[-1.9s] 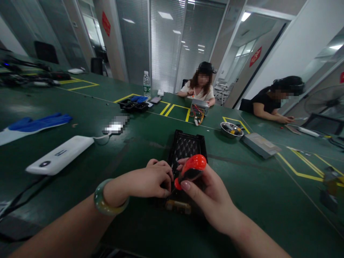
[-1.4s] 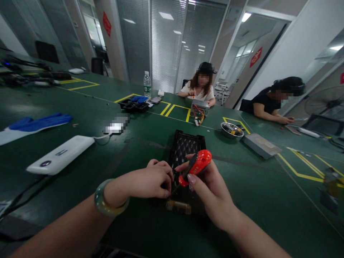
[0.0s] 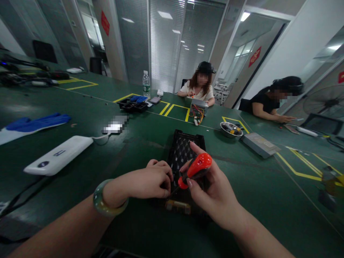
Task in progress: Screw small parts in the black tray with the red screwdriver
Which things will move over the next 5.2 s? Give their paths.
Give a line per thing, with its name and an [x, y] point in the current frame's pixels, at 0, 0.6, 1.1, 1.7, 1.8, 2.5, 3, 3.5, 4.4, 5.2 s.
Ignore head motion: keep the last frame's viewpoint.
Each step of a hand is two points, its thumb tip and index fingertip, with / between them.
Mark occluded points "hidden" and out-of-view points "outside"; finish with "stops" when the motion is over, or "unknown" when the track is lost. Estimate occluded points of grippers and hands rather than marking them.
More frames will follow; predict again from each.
red and black screwdriver: [191, 172] [209, 158] [209, 156] [213, 161] [212, 162] [214, 163] [214, 162] [214, 162] [211, 168] [212, 171]
left hand: [169, 194]/[167, 197] [170, 194]/[167, 198] [171, 193]/[169, 197] [183, 195]/[187, 188] [184, 198]/[187, 191] [189, 203]/[188, 200] [189, 202]/[188, 201] [189, 199]/[190, 200] stops
right hand: [188, 182]/[192, 145] [204, 156]/[211, 136] [204, 154]/[211, 135] [206, 161]/[214, 136] [205, 163]/[213, 137] [208, 163]/[213, 138] [207, 163]/[209, 144] [207, 163]/[208, 142] [205, 170]/[205, 159] [204, 173]/[207, 150]

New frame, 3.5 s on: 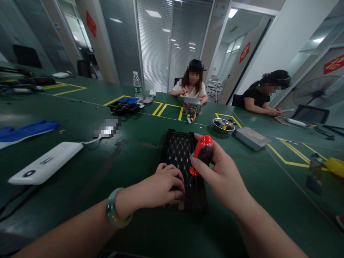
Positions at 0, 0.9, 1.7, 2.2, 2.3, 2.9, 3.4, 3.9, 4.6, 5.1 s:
red and black screwdriver: [200, 157] [198, 163] [198, 165] [200, 163] [200, 164] [199, 163] [212, 149] [191, 154] [215, 151] [218, 154]
left hand: [181, 195]/[183, 196] [180, 194]/[181, 197] [180, 195]/[182, 197] [180, 195]/[182, 198] [180, 195]/[182, 198] [180, 195]/[182, 198] [173, 171]/[179, 174] [165, 161]/[169, 162] [181, 188]/[184, 183] [183, 194]/[187, 190]
right hand: [193, 158]/[194, 138] [193, 165]/[192, 154] [191, 168]/[193, 145] [187, 170]/[195, 155] [187, 171]/[193, 153] [187, 170]/[194, 159] [205, 144]/[213, 140] [185, 152]/[192, 148] [207, 144]/[214, 144] [207, 148]/[215, 147]

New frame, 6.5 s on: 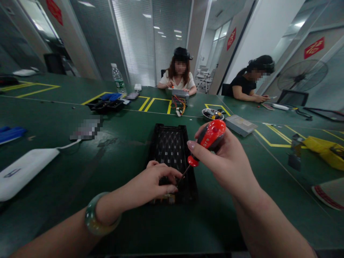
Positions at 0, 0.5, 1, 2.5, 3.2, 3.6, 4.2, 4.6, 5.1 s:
red and black screwdriver: [203, 145] [208, 143] [209, 143] [191, 153] [189, 152] [189, 153] [187, 155] [189, 153] [190, 152]
left hand: [176, 190]/[181, 179] [175, 184]/[179, 174] [175, 185]/[179, 174] [174, 194]/[182, 193] [176, 198]/[183, 191] [176, 195]/[183, 189] [175, 195]/[182, 192] [175, 199]/[183, 191] [175, 196]/[184, 190]
right hand: [190, 143]/[198, 141] [195, 138]/[203, 135] [195, 139]/[204, 136] [179, 151]/[185, 146] [178, 151]/[184, 147] [178, 150]/[184, 146] [177, 152]/[183, 148] [180, 150]/[185, 147] [180, 149]/[187, 147]

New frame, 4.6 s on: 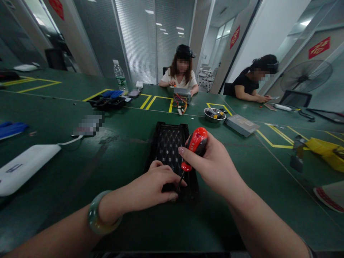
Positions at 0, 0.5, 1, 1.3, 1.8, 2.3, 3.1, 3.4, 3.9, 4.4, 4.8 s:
red and black screwdriver: [192, 152] [193, 152] [192, 152] [194, 152] [198, 153] [193, 157] [197, 161] [218, 166] [215, 170] [208, 167] [207, 167]
left hand: [177, 198]/[185, 190] [176, 195]/[186, 189] [175, 192]/[185, 190] [176, 191]/[185, 185] [177, 190]/[187, 181] [175, 189]/[185, 184] [173, 185]/[186, 179] [176, 193]/[190, 181] [174, 191]/[189, 180] [174, 192]/[190, 183] [176, 196]/[191, 184]
right hand: [183, 149]/[189, 146] [183, 148]/[190, 146] [183, 148]/[190, 147] [184, 149]/[191, 146] [185, 151]/[191, 147] [180, 158]/[186, 151] [186, 163]/[190, 157] [214, 157]/[220, 155] [209, 163]/[215, 162] [201, 168]/[212, 151] [206, 168]/[208, 139]

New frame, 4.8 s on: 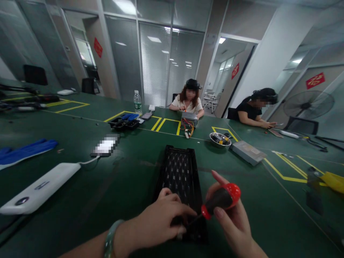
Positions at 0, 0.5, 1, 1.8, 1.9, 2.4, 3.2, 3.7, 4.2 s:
red and black screwdriver: [216, 204] [229, 200] [241, 195] [236, 191] [238, 193] [228, 205] [221, 187] [188, 195] [188, 195]
left hand: [184, 233]/[199, 220] [192, 227]/[197, 218] [189, 232]/[197, 212] [184, 231]/[198, 208] [184, 230]/[198, 209] [185, 231]/[196, 210] [179, 194]/[181, 180] [174, 185]/[176, 173] [179, 195]/[185, 188]

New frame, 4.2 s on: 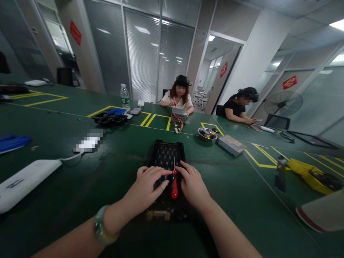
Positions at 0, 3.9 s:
left hand: [167, 183]/[172, 177] [156, 188]/[165, 183]

